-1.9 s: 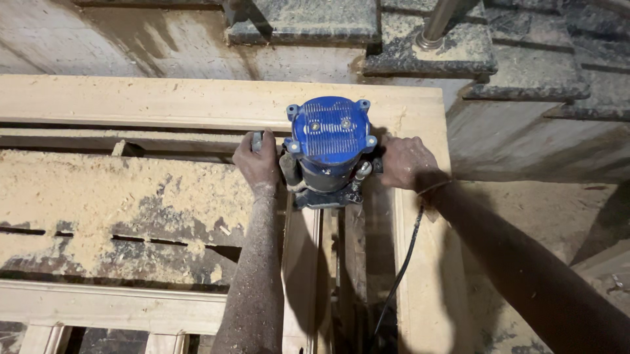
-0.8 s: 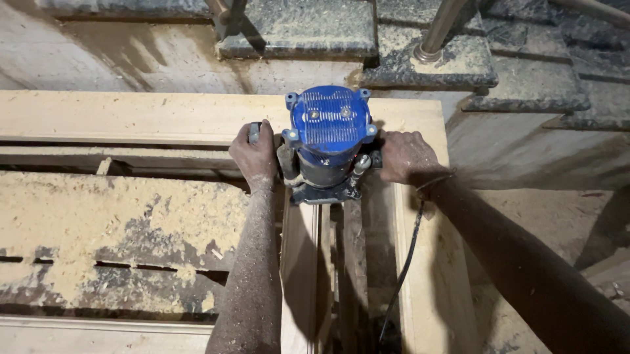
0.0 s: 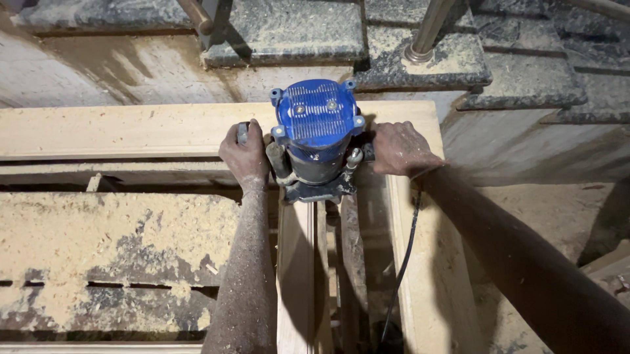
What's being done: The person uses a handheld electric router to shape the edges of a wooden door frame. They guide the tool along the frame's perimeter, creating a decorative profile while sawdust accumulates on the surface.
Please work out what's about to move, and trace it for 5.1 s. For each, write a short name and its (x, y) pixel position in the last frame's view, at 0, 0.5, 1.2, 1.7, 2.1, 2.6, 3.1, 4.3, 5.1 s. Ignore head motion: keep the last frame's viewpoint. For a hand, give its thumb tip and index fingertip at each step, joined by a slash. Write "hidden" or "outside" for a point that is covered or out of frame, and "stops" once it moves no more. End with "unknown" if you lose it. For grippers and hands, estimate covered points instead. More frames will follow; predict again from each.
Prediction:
blue electric router: (315, 140) (316, 129) (315, 119) (313, 115) (305, 115) (312, 113) (311, 114) (339, 113) (356, 113)
left hand: (253, 121)/(255, 132) (254, 110)/(256, 122) (254, 101)/(256, 109) (252, 95)/(253, 104) (248, 93)/(248, 99) (252, 94)/(250, 102) (253, 93)/(252, 103) (279, 90)/(276, 98) (296, 89)/(293, 98)
right hand: (380, 162)/(380, 143) (377, 154)/(382, 136) (374, 146)/(356, 125) (375, 142)/(384, 127) (373, 136)/(378, 127) (373, 139)/(377, 122) (373, 140)/(380, 122) (391, 140)/(401, 122) (408, 142)/(409, 119)

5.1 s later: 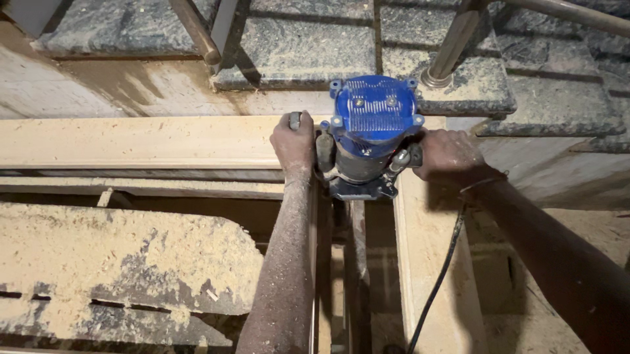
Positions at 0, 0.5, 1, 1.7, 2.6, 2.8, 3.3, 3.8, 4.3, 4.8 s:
blue electric router: (368, 137) (376, 136) (385, 137) (399, 137) (414, 136) (418, 135) (424, 135) (359, 137) (321, 137) (335, 137)
left hand: (306, 112)/(303, 120) (313, 111)/(310, 120) (322, 110)/(321, 120) (334, 111)/(331, 118) (348, 110)/(345, 118) (349, 109)/(344, 116) (352, 109)/(348, 118) (295, 113)/(295, 121) (263, 116)/(261, 123) (274, 117)/(270, 123)
right hand: (423, 168)/(425, 144) (430, 168)/(439, 150) (438, 172)/(444, 154) (449, 175)/(455, 159) (465, 173)/(471, 158) (468, 172)/(474, 157) (475, 171)/(480, 157) (424, 169)/(430, 158) (386, 165)/(393, 148) (396, 165)/(399, 144)

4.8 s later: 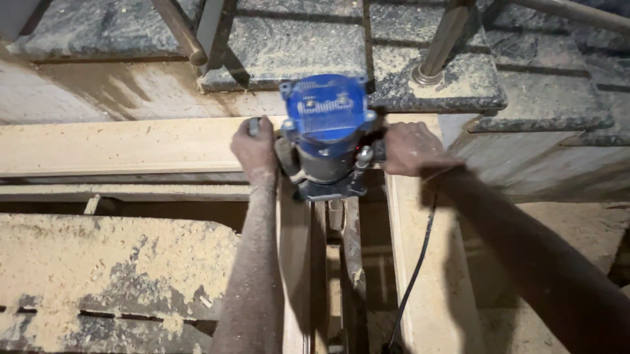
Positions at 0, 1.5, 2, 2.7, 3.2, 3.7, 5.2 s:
blue electric router: (327, 136) (388, 142) (365, 178) (410, 141) (404, 148) (404, 155) (405, 177)
left hand: (265, 116)/(261, 122) (350, 89)/(336, 92) (340, 103)/(327, 92) (345, 109)/(337, 112) (339, 120)/(333, 130) (339, 128)/(333, 137) (338, 150)/(329, 155)

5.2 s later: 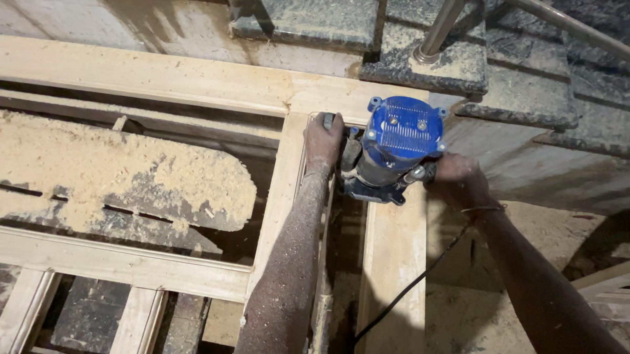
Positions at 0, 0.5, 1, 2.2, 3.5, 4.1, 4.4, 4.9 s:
blue electric router: (392, 148) (393, 155) (396, 133) (399, 104) (360, 96) (404, 105) (402, 112) (401, 129)
left hand: (340, 114)/(331, 119) (339, 120)/(332, 124) (342, 101)/(337, 107) (348, 72)/(343, 79) (307, 69)/(300, 73) (349, 76)/(341, 80) (348, 82)/(342, 89) (345, 100)/(338, 106)
right hand: (433, 172)/(437, 173) (432, 182)/(436, 181) (435, 165)/(439, 162) (441, 138)/(449, 136) (405, 126)/(407, 116) (440, 137)/(440, 123) (441, 143)/(441, 129) (432, 159)/(430, 143)

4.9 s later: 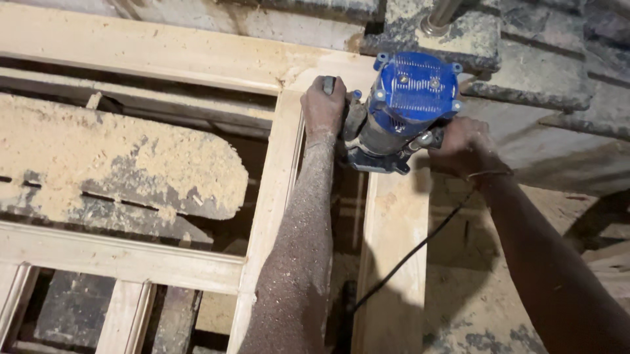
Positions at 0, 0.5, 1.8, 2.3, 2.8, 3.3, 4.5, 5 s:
blue electric router: (400, 111) (399, 130) (394, 148) (391, 157) (388, 165) (385, 173) (384, 192) (385, 199)
left hand: (339, 78)/(332, 85) (339, 95)/(329, 98) (333, 113)/(326, 121) (332, 122)/(325, 126) (330, 132)/(323, 132) (328, 138)/(321, 141) (323, 159)/(318, 162) (324, 164)/(318, 168)
right hand: (432, 143)/(430, 126) (429, 158)/(426, 139) (429, 173)/(429, 154) (429, 180)/(429, 161) (428, 190)/(430, 170) (427, 195)/(429, 176) (424, 213)/(428, 195) (424, 220)/(429, 203)

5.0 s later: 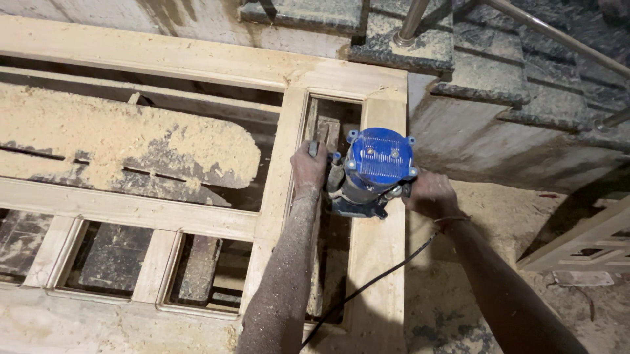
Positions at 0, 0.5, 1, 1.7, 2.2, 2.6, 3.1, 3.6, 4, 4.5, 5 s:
blue electric router: (372, 172) (371, 177) (370, 182) (370, 188) (371, 194) (371, 199) (370, 205) (370, 212) (369, 222) (371, 251) (373, 286)
left hand: (323, 142)/(318, 148) (323, 147)/(317, 154) (322, 151)/(317, 157) (321, 157)/(316, 164) (322, 162)/(317, 171) (320, 167)/(315, 173) (319, 174)/(315, 180) (318, 181)/(314, 188) (318, 189)/(313, 197) (314, 218)/(310, 227) (311, 252)/(310, 262)
right hand: (404, 189)/(407, 176) (404, 194)/(408, 181) (402, 199)/(407, 186) (403, 205)/(408, 192) (402, 210)/(407, 197) (402, 214)/(407, 201) (397, 219)/(406, 204) (399, 225)/(407, 210) (402, 235)/(404, 222) (406, 264)/(404, 246) (413, 301)/(412, 284)

